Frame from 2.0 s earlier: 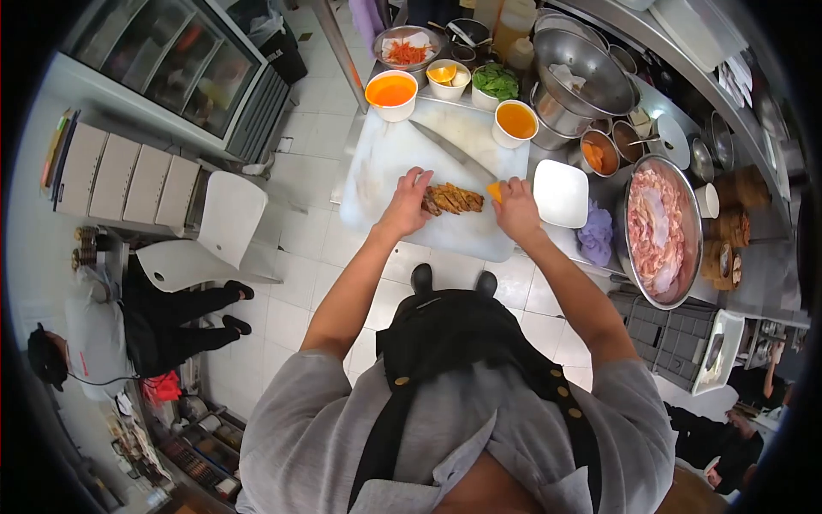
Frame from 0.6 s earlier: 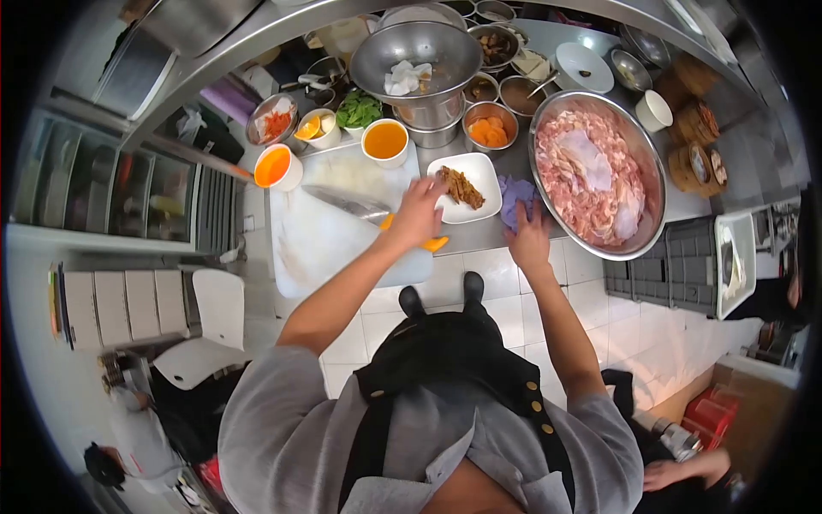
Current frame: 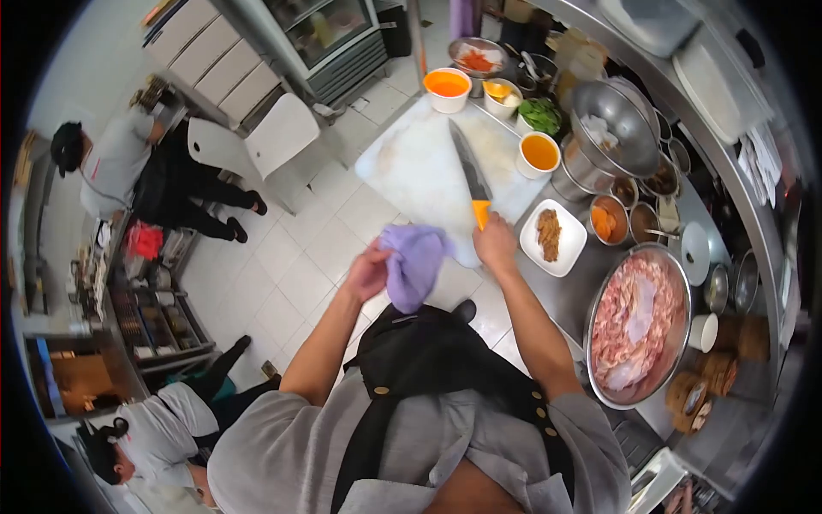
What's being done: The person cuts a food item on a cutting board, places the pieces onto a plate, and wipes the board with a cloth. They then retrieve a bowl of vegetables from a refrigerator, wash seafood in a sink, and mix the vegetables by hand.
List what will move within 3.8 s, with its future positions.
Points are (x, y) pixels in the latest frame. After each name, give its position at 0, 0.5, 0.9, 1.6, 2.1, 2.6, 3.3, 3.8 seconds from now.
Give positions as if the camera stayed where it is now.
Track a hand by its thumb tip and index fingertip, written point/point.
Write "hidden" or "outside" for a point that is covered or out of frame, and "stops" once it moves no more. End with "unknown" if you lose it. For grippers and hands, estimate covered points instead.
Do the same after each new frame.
knife with orange handle: (473, 180) (395, 211) (528, 295) (462, 194) (457, 176) stops
sliced browned meat: (548, 235) (548, 235) (548, 235) (548, 235) (548, 235) (548, 235) (548, 235) (506, 282)
square white plate: (552, 238) (552, 238) (552, 238) (552, 238) (552, 238) (552, 238) (552, 238) (507, 288)
purple wiping cloth: (414, 261) (382, 191) (441, 139) (366, 278) (441, 299) (594, 256) (557, 301) (560, 241)
left hand: (393, 245)/(402, 230) (390, 178)/(391, 175) (474, 137)/(475, 129) (364, 267)/(382, 267) (419, 297)/(425, 294) (443, 343)/(445, 332) (524, 267)/(517, 260) (474, 304)/(478, 292)
right hand: (477, 219)/(493, 204) (408, 259)/(417, 239) (499, 365)/(519, 358) (473, 242)/(482, 229) (436, 289)/(437, 284) (572, 262)/(585, 247) (549, 314)/(565, 291) (538, 257)/(545, 240)

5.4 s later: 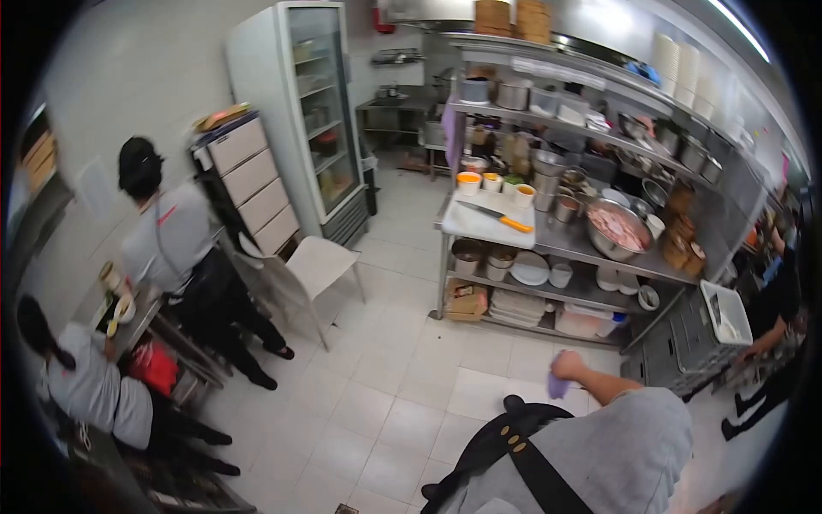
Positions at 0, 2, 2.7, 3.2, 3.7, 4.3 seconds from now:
purple wiping cloth: hidden (557, 245) (573, 229) stops

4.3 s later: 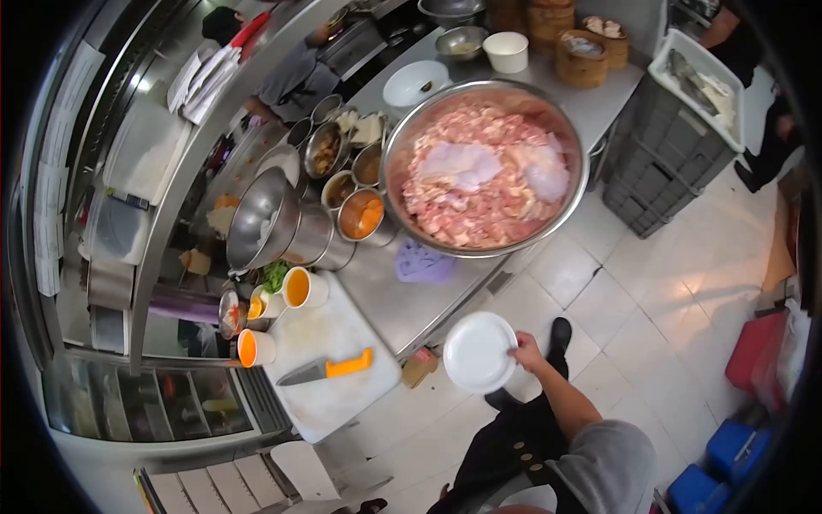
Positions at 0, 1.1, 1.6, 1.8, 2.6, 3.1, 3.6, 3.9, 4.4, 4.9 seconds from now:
round white plate: (480, 352) (549, 103) (533, 86) stops
white paper cup: (506, 53) (506, 53) (506, 53) (506, 53) (506, 53) (504, 50) (477, 46) stops
small steel bowl of pale food pieces: (461, 44) (461, 44) (461, 44) (461, 44) (446, 37) (427, 37) (425, 38) (424, 41) (462, 18) (424, 35)
left hand: (456, 467)/(450, 457) (537, 261)/(534, 251) (553, 361)/(549, 358) (577, 374)/(574, 374) (632, 333)/(630, 333) (641, 328)/(639, 329) (633, 332)/(631, 331) (655, 345)/(651, 344) (627, 328)/(627, 323) (624, 328)/(626, 327)
right hand: (509, 350)/(508, 341) (575, 99)/(574, 92) (465, 60)/(470, 69) (426, 82)/(430, 96) (445, 53)/(442, 53) (491, 36)/(483, 42) (443, 38)/(437, 33) (431, 55)/(427, 53) (474, 29)/(469, 28) (439, 47)/(433, 41)

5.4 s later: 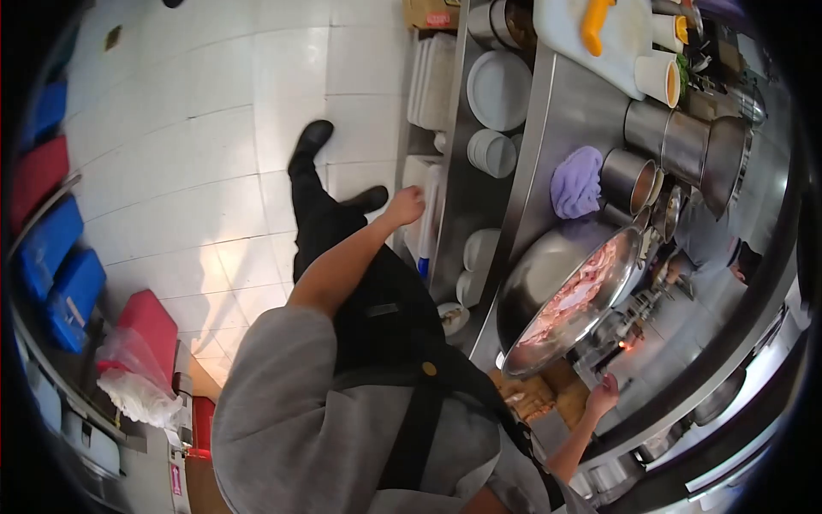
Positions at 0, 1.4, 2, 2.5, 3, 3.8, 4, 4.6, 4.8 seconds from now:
left hand: (421, 200)/(418, 191) (461, 101)/(457, 85) (362, 233)/(358, 205) (367, 182)/(368, 173) (148, 60)/(155, 51) unknown
right hand: (604, 380)/(609, 369) (567, 426)/(578, 418) (585, 408)/(599, 408) (645, 369)/(666, 357) outside unknown

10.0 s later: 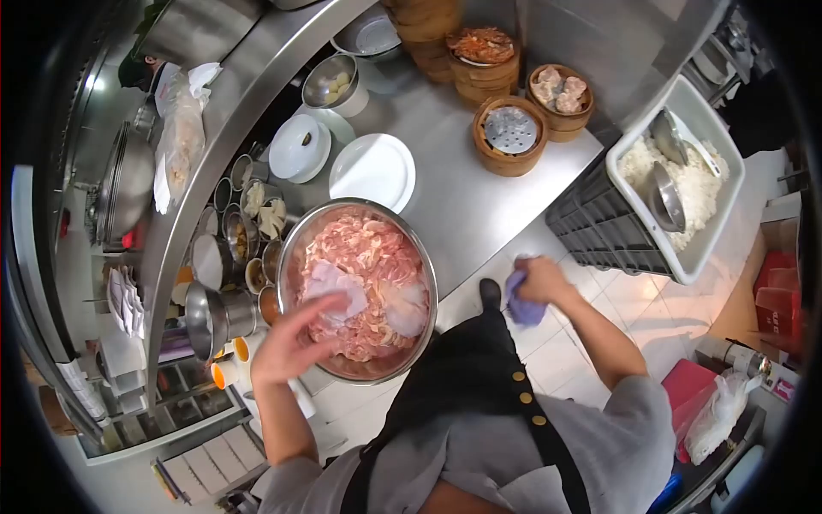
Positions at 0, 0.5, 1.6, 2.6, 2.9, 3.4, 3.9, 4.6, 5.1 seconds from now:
purple wiping cloth: (523, 298) (326, 426) (310, 379) (282, 359) (282, 359) (282, 359) hidden hidden hidden
glass refrigerator door: (161, 398) (161, 398) (161, 398) (161, 398) (161, 398) (151, 394) (153, 383) (151, 435) (162, 451)
left hand: (342, 340)/(343, 295) (335, 436)/(306, 409) (356, 485)/(351, 484) (281, 444)/(279, 435) (227, 406)/(228, 399) (112, 377)/(110, 378) (106, 367)/(107, 370) (128, 403)/(129, 409) (228, 357)/(233, 362)
right hand: (524, 281)/(517, 265) (289, 383)/(290, 369) (298, 382)/(291, 360) (244, 435)/(237, 431) (215, 404)/(212, 403) (160, 348)/(158, 344) (152, 301)/(152, 299) (112, 393)/(106, 390) (112, 391)/(111, 393)

